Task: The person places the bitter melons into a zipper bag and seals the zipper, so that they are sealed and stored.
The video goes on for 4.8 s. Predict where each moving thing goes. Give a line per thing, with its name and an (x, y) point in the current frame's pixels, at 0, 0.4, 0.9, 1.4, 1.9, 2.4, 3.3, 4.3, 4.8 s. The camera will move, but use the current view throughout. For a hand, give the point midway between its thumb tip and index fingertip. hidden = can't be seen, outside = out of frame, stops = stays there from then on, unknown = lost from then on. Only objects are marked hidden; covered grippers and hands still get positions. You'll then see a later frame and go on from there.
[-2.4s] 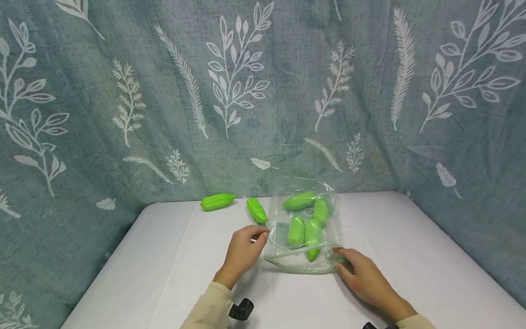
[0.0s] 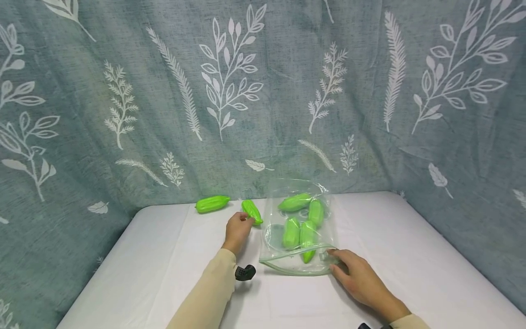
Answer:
green bitter melon: (251, 212) (251, 212) (252, 211) (251, 212) (251, 212) (250, 210) (249, 215) (244, 218) (244, 223)
left hand: (258, 215) (256, 213) (256, 210) (256, 210) (254, 212) (254, 211) (251, 216) (247, 219) (248, 225)

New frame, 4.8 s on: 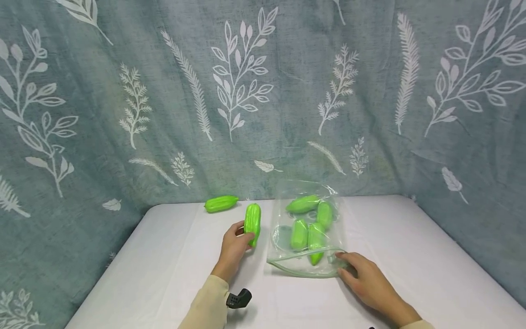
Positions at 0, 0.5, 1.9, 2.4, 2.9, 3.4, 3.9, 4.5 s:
green bitter melon: (252, 223) (256, 229) (263, 238) (269, 241) (270, 243) (282, 253) (298, 267) (302, 274)
left hand: (256, 225) (261, 232) (267, 237) (272, 241) (270, 244) (280, 254) (294, 269) (300, 277)

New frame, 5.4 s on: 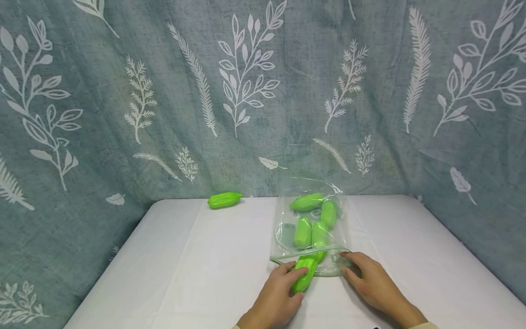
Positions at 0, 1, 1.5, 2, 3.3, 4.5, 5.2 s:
green bitter melon: (305, 272) (305, 268) (304, 266) (306, 265) (312, 255) (315, 248) (313, 245)
left hand: (310, 276) (309, 274) (307, 275) (312, 285) (323, 285) (326, 279) (323, 286)

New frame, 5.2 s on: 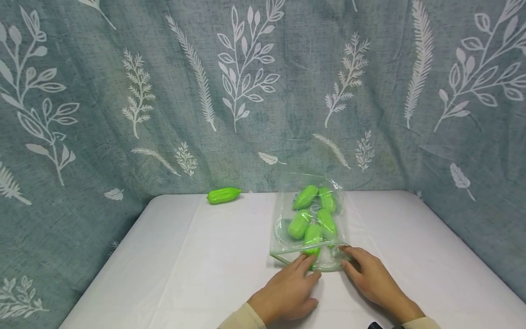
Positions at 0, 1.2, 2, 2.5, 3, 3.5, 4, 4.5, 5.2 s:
green bitter melon: (312, 240) (312, 235) (312, 232) stops
left hand: (323, 281) (324, 275) (326, 273) (329, 278) (330, 274) (329, 272) (297, 250) (267, 235) (240, 216)

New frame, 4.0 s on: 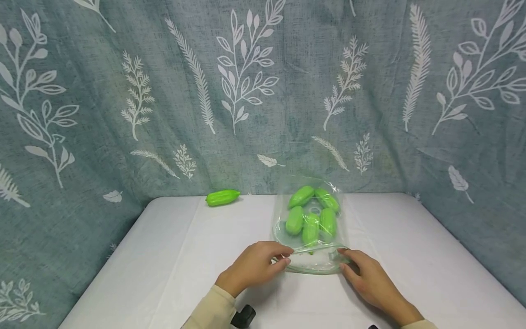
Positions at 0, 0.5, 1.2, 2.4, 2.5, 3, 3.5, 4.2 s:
left hand: (296, 253) (266, 238) (239, 218) (226, 203) (225, 202) (222, 198) (220, 195) (223, 193)

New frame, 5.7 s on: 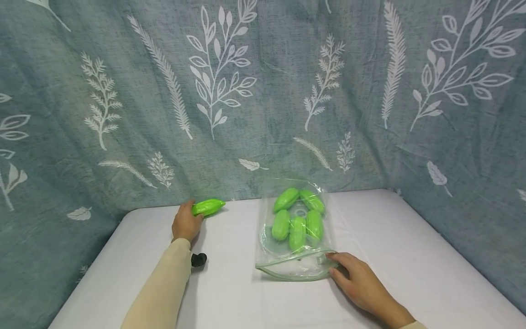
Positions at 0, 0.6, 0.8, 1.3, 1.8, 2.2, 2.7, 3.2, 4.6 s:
green bitter melon: (208, 207) (209, 211) (212, 212) (218, 213) (222, 214) (223, 216) (225, 218) (226, 220) (232, 236)
left hand: (206, 206) (209, 210) (212, 210) (218, 212) (222, 214) (226, 215) (228, 219) (229, 221) (237, 233)

